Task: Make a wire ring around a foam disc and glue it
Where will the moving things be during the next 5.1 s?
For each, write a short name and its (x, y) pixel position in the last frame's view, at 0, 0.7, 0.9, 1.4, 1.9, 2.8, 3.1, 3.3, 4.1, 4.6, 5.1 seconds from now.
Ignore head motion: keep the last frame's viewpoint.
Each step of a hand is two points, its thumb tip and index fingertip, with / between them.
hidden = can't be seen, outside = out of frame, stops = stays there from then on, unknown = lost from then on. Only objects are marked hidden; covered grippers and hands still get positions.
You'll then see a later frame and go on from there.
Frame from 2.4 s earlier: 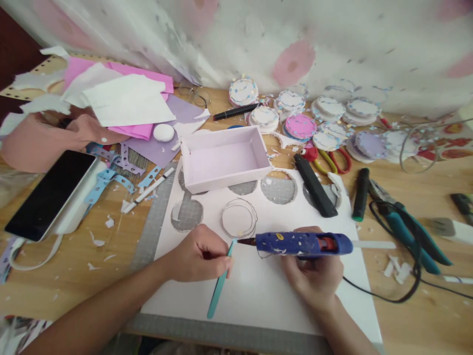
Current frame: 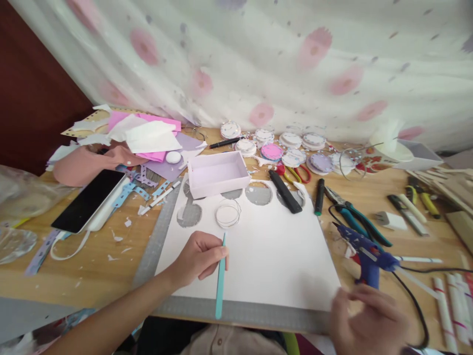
teal tweezers: (222, 275) (272, 244) (270, 229) (260, 229) (257, 233) (259, 232) (260, 234) (258, 234) (257, 231) (285, 215) (257, 224)
tiny blue bead: (225, 233) (247, 223) (244, 220) (238, 220) stops
left hand: (231, 248)/(227, 271) (235, 246)/(241, 247) (226, 246)/(236, 235) (225, 242)/(234, 225) (225, 241)/(234, 224) (224, 241)/(233, 225) (224, 240)/(234, 224) (224, 240)/(234, 224) (224, 240)/(234, 225) (221, 242)/(232, 228) (210, 242)/(219, 237)
right hand: (327, 286)/(347, 291) (265, 238)/(272, 253) (265, 226)/(273, 231) (255, 229)/(261, 229) (252, 232)/(254, 238) (254, 232)/(257, 238) (255, 234)/(258, 239) (255, 234)/(257, 240) (254, 232)/(258, 238) (287, 209)/(291, 215) (256, 222)/(260, 224)

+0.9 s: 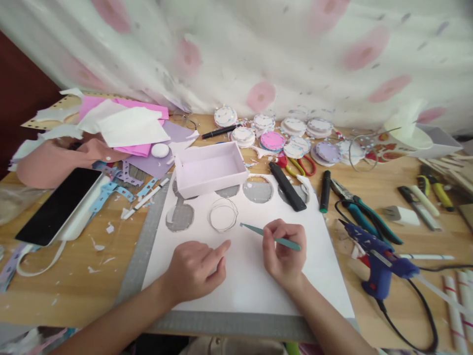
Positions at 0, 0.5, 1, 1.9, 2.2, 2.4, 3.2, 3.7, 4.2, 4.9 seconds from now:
teal tweezers: (271, 237) (259, 235) (256, 241) (258, 240) (259, 242) (257, 241) (256, 239) (289, 218) (256, 229) (248, 235)
white foam disc with wire ring: (222, 215) (222, 215) (222, 215) (222, 215) (222, 215) (222, 215) (222, 215) (222, 215) (222, 215) (225, 224)
left hand: (221, 255)/(232, 242) (219, 248)/(230, 230) (220, 247)/(230, 229) (219, 247)/(229, 229) (219, 246)/(230, 228) (219, 246)/(230, 228) (219, 247)/(230, 229) (215, 250)/(227, 234) (202, 253)/(212, 247) (234, 241)/(239, 207)
right hand: (266, 232)/(276, 240) (254, 234)/(261, 236) (250, 239)/(253, 248) (253, 239)/(257, 247) (254, 240)/(257, 250) (253, 241)/(256, 251) (253, 239)/(257, 248) (291, 213)/(296, 219) (255, 227)/(259, 229) (253, 228)/(248, 231)

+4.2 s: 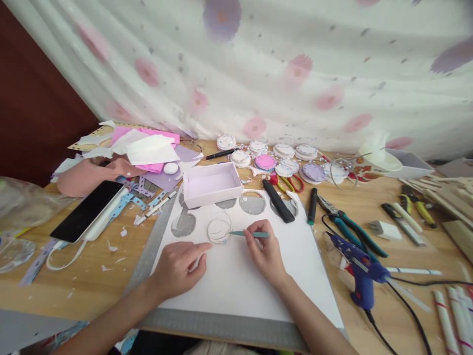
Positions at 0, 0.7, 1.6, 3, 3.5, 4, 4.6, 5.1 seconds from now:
teal tweezers: (248, 234) (241, 237) (266, 223) (232, 205) (228, 202) (261, 208) (268, 218) (264, 222)
lilac rectangular box: (212, 184) (212, 184) (216, 191) (220, 192) (220, 191) (218, 189) (216, 183) (216, 183)
tiny lilac bead: hidden hidden hidden hidden hidden (235, 203) (243, 212) (238, 217)
left hand: (202, 252)/(211, 247) (228, 242)/(233, 213) (192, 210)/(205, 209) (193, 212)/(205, 212) (193, 212)/(204, 211) (193, 209)/(204, 207) (215, 238)/(220, 205) (213, 229)/(218, 214)
right hand: (248, 232)/(251, 234) (244, 231)/(241, 234) (262, 222)/(266, 221) (225, 201)/(226, 206) (222, 200)/(224, 202) (255, 206)/(266, 209) (267, 217)/(277, 222) (263, 221)/(273, 225)

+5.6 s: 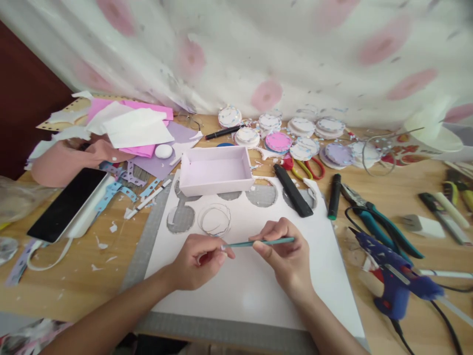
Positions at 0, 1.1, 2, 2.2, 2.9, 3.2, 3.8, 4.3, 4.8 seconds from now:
teal tweezers: (260, 243) (265, 237) (208, 318) (205, 317) (218, 275) (217, 272) stops
blue hot glue gun: (395, 273) (395, 273) (395, 273) (389, 269) (283, 232) (279, 232) stops
tiny lilac bead: (223, 248) (228, 238) (199, 259) (201, 260) (224, 236) stops
left hand: (224, 253)/(231, 262) (222, 249)/(232, 263) (211, 286)/(214, 321) (211, 286)/(211, 321) (229, 254)/(222, 284) (226, 252)/(219, 281) (226, 254)/(206, 277) (226, 254)/(206, 278) (227, 254)/(209, 280)
right hand: (255, 241)/(270, 243) (261, 236)/(277, 240) (380, 290)/(438, 303) (367, 274)/(380, 275) (276, 239)/(288, 255) (274, 241)/(281, 251) (272, 238)/(276, 234) stops

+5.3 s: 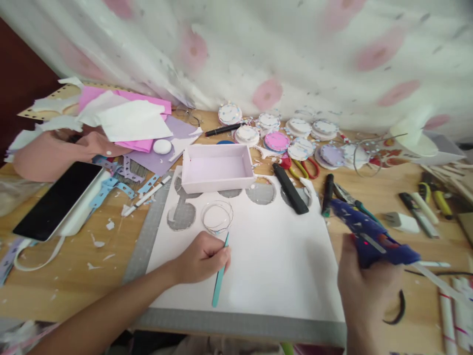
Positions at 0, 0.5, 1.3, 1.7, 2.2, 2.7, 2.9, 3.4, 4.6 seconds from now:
teal tweezers: (221, 269) (222, 296) (254, 257) (253, 235) (253, 238) (256, 240) (251, 242) (249, 245) (251, 254)
blue hot glue gun: (372, 240) (374, 244) (377, 250) stops
tiny lilac bead: (228, 232) (225, 244) (228, 234) (225, 229) (225, 229) (226, 227) (226, 229) (225, 228) hidden
left hand: (232, 249)/(220, 278) (233, 266)/(225, 300) (230, 255)/(228, 272) (213, 243)/(224, 235) (214, 241)/(223, 234) (213, 240)/(223, 234) (214, 240)/(224, 234) (214, 239)/(223, 234) (196, 234)/(206, 216)

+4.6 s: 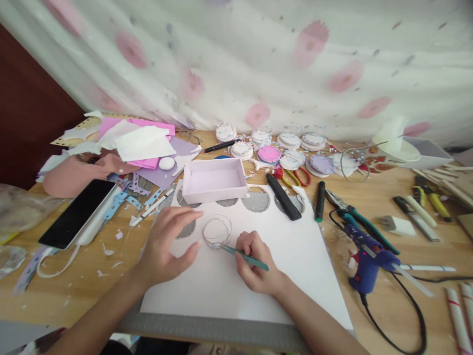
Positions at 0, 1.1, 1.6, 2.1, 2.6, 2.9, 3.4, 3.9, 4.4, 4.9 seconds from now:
teal tweezers: (245, 256) (268, 215) (253, 210) (250, 210) (239, 210) (241, 211) (241, 211) (248, 206) (238, 211) (264, 210)
lilac rectangular box: (215, 180) (223, 195) stops
left hand: (195, 237)/(202, 221) (195, 222)/(207, 219) (198, 222)/(208, 219) (196, 222)/(207, 217) (195, 223)/(207, 218) (195, 223)/(206, 218) (195, 223)/(206, 217) (195, 223)/(205, 218) (194, 223)/(206, 217) (196, 219)/(205, 216)
right hand: (238, 260)/(250, 259) (260, 215)/(262, 214) (247, 209)/(243, 212) (248, 207)/(240, 211) (238, 206)/(232, 212) (243, 208)/(236, 213) (240, 207)/(234, 211) (242, 204)/(241, 206) (237, 208)/(234, 213) (257, 208)/(260, 208)

